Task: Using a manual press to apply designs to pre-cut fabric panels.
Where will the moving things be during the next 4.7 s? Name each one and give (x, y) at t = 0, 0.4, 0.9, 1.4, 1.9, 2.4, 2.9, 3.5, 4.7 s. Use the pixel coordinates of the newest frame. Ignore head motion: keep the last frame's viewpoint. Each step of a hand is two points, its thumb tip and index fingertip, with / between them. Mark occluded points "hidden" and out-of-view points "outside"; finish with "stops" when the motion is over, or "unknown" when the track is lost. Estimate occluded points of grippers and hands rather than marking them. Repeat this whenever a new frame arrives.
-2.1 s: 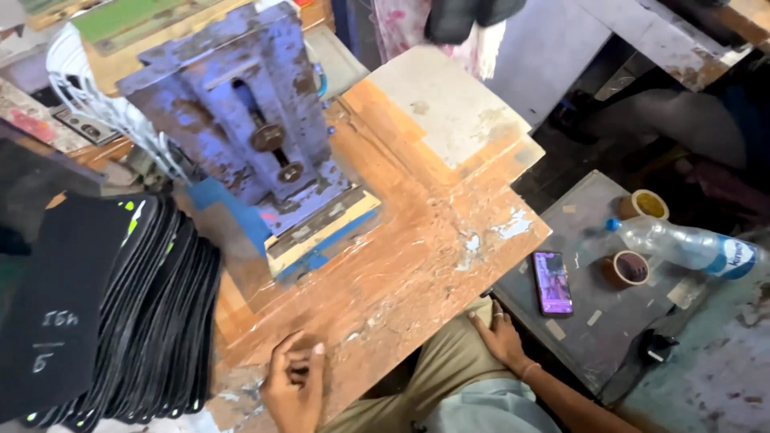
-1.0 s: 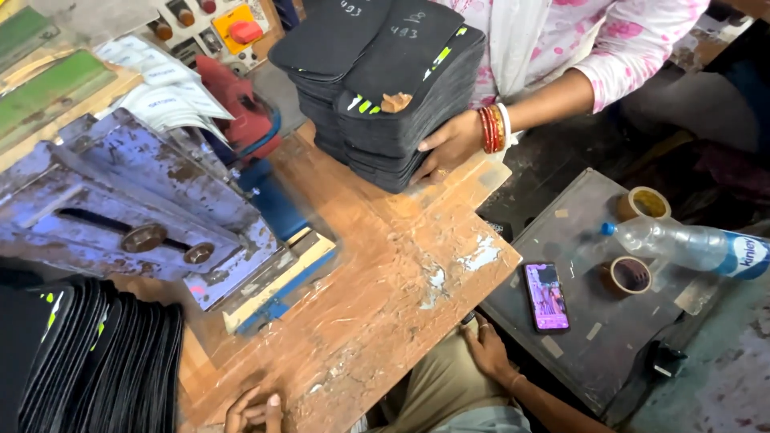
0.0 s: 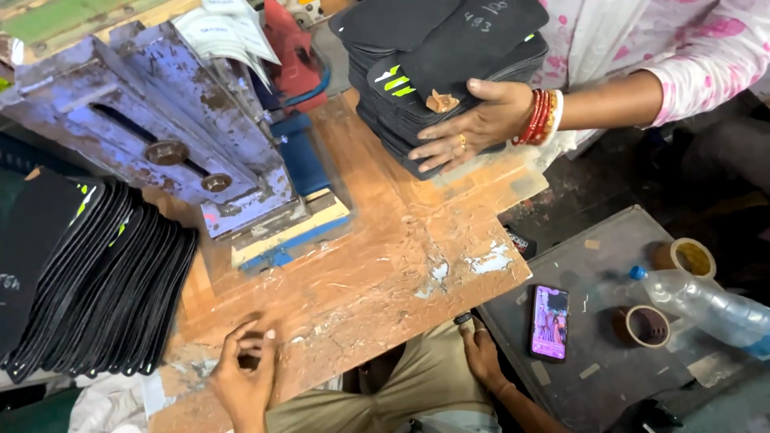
tall double stack of black fabric panels: (436, 72) (436, 72) (450, 68) (448, 70) (451, 65) (458, 81) (408, 65) (398, 54) (417, 44)
black panel with chalk numbers: (391, 18) (391, 18) (402, 12) (420, 8) (418, 17) (420, 54) (393, 83) (404, 68) (439, 43)
left hand: (267, 334)/(252, 323) (344, 320)/(319, 292) (337, 61)/(344, 58) (352, 52)/(366, 76) (370, 57)/(368, 57) (378, 130)/(371, 126) (441, 161)/(400, 159) (453, 140)/(414, 140) (427, 131)/(345, 133)
right hand: (465, 324)/(473, 309) (555, 273)/(548, 270) (489, 176)/(498, 156) (494, 150)/(503, 136) (502, 138)/(500, 127) (522, 99)/(499, 94) (446, 65)/(430, 65) (471, 87)/(458, 86) (484, 9)/(478, 16)

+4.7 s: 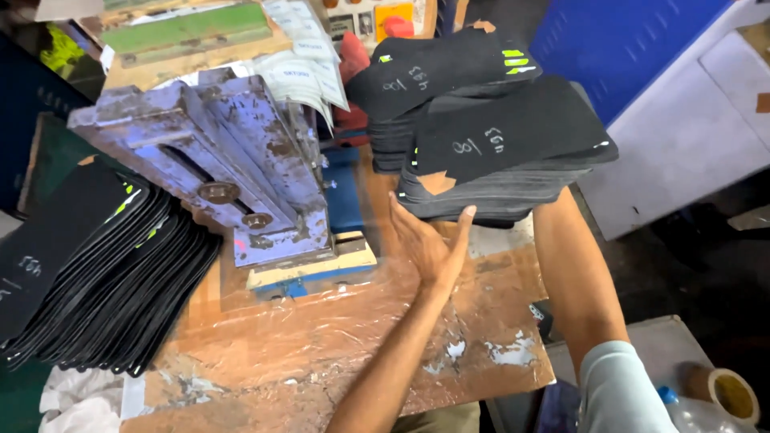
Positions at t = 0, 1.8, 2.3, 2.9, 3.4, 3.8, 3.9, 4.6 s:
tall double stack of black fabric panels: (481, 126) (330, 223) stops
black panel with chalk numbers: (505, 135) hidden (29, 58) (29, 58) (29, 58) (29, 58) hidden hidden
left hand: (473, 211)/(390, 195) (232, 392)/(209, 371) (234, 388)/(213, 367) (242, 386)/(229, 366) (154, 404)/(190, 346) outside/(140, 401) outside/(206, 405) outside/(161, 356)
right hand: (555, 101)/(547, 105) (404, 31)/(428, 21) unknown

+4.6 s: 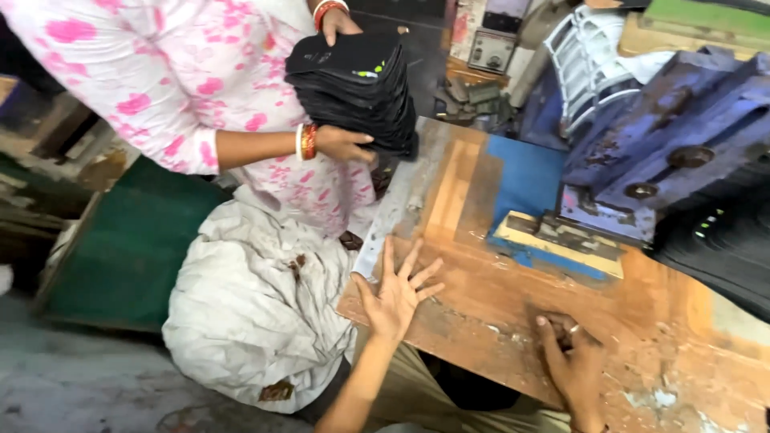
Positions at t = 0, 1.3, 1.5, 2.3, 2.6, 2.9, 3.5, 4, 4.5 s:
small bundle of neon-printed black panels: hidden hidden hidden hidden hidden hidden outside (760, 358) (751, 341)
single black panel with neon print: hidden hidden hidden hidden hidden hidden hidden outside (766, 241)
left hand: (364, 275)/(394, 235) (386, 268)/(433, 242) (422, 280)/(445, 265) (460, 283)/(464, 276) (457, 285)/(461, 276) (458, 288)/(461, 277) (465, 289)/(465, 274) stops
right hand: (545, 323)/(548, 320) (542, 321)/(543, 319) (555, 331)/(557, 322) outside outside outside outside outside outside

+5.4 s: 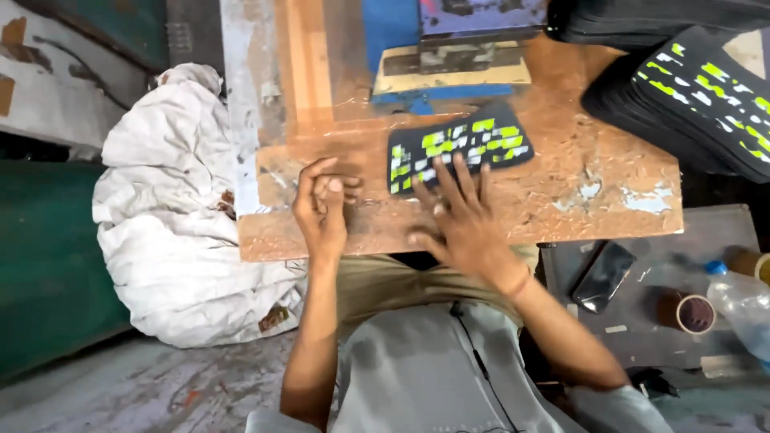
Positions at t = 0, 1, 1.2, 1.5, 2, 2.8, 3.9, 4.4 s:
single black panel with neon print: (457, 150) (448, 92) (445, 96) (445, 96) (446, 90) stops
left hand: (336, 179)/(333, 160) (350, 176)/(354, 157) (357, 184)/(341, 157) (378, 137)/(334, 72) (381, 114)/(371, 77) (378, 114)/(371, 79) (376, 109)/(370, 76) (381, 115)/(371, 82)
right hand: (410, 238)/(415, 180) (387, 149)/(398, 99) (434, 169)/(440, 130) (521, 100)/(534, 62) (517, 97)/(527, 59) (517, 95)/(527, 65) stops

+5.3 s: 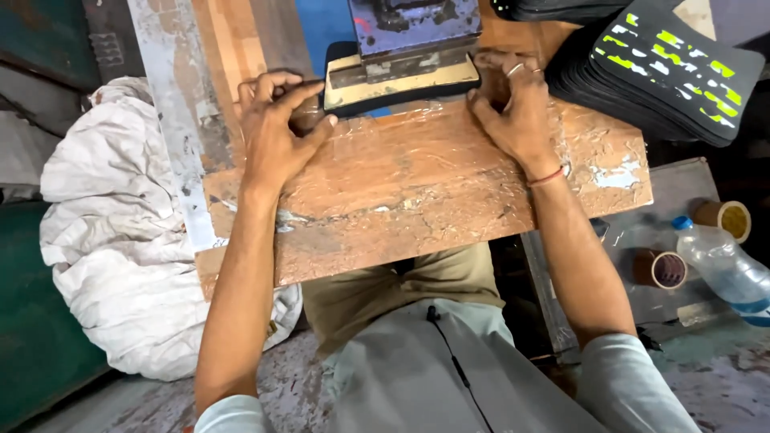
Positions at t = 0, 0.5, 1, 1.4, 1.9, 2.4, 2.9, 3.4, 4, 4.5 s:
left hand: (334, 125)/(320, 90) (332, 123)/(321, 86) (267, 101)/(258, 48) (278, 86)/(263, 55) (288, 87)/(283, 65) (281, 81)/(285, 73) (284, 70)/(282, 62) (284, 129)/(282, 121) (281, 145)/(271, 142) outside
right hand: (473, 92)/(483, 59) (473, 94)/(479, 63) (490, 99)/(494, 70) (469, 161)/(476, 136) (469, 164)/(474, 141) (468, 163)/(471, 142) (469, 164)/(471, 145) (469, 165)/(473, 148) stops

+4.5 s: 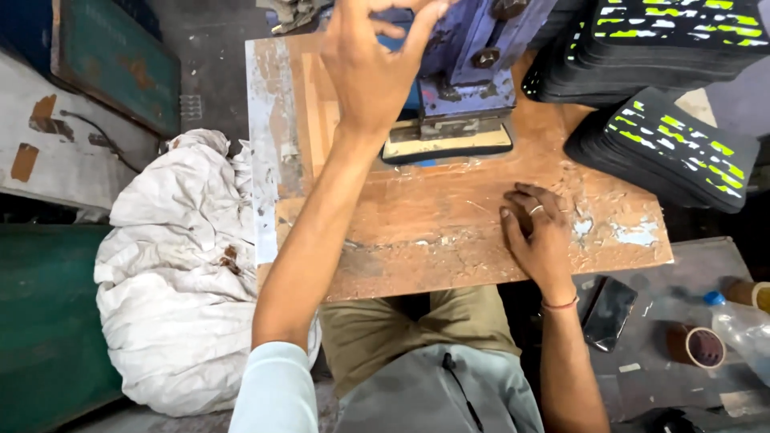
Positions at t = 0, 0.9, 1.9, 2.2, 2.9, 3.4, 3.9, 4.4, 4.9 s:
left hand: (439, 5)/outside (362, 157)/(361, 142) (366, 154)/(361, 142) (366, 152)/(361, 142) (357, 127)/(364, 121) (359, 139)/(354, 122) (350, 131)/(345, 115) (396, 173)/(401, 164) (391, 183)/(399, 159)
right hand: (507, 210)/(509, 197) (502, 205)/(504, 197) (502, 207)/(503, 199) (502, 206)/(503, 197) (490, 200)/(490, 189) (415, 165)/(423, 166) (415, 199)/(417, 196) (415, 213)/(411, 204) (436, 192)/(433, 186)

